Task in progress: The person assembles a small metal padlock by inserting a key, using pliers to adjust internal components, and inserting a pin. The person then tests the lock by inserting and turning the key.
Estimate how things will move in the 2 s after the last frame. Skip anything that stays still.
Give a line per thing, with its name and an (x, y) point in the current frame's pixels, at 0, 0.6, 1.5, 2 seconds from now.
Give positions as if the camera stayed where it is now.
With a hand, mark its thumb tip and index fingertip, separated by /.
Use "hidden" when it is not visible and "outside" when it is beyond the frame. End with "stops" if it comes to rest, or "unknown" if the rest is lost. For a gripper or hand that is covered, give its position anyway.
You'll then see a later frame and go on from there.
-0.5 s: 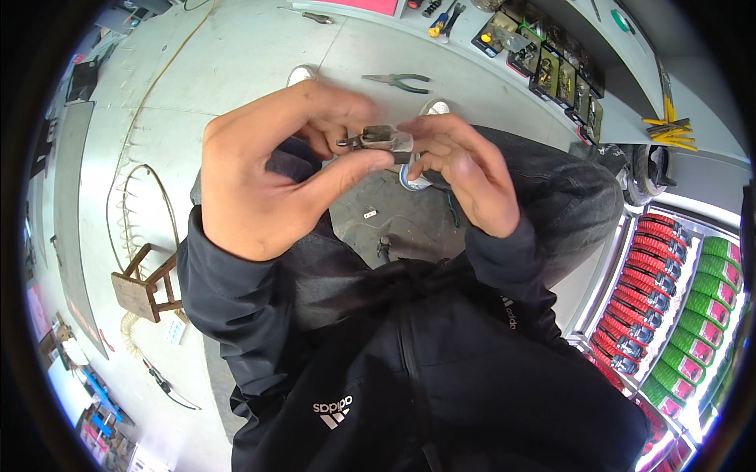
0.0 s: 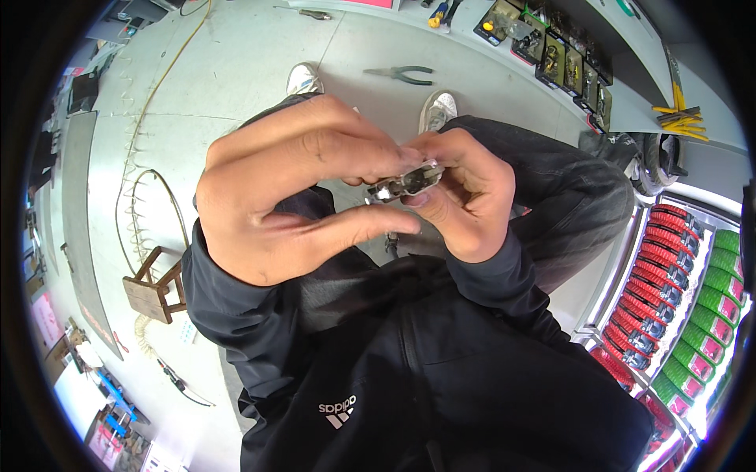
silver metal lighter insert: (409, 183) (429, 214) (419, 194) (421, 195)
left hand: (401, 231)/(392, 158) (391, 264)/(375, 206) (383, 221)/(341, 198) (390, 227)/(340, 200)
right hand: (402, 198)/(406, 164) (415, 215)/(420, 176) (415, 212)/(439, 154) (423, 215)/(444, 156)

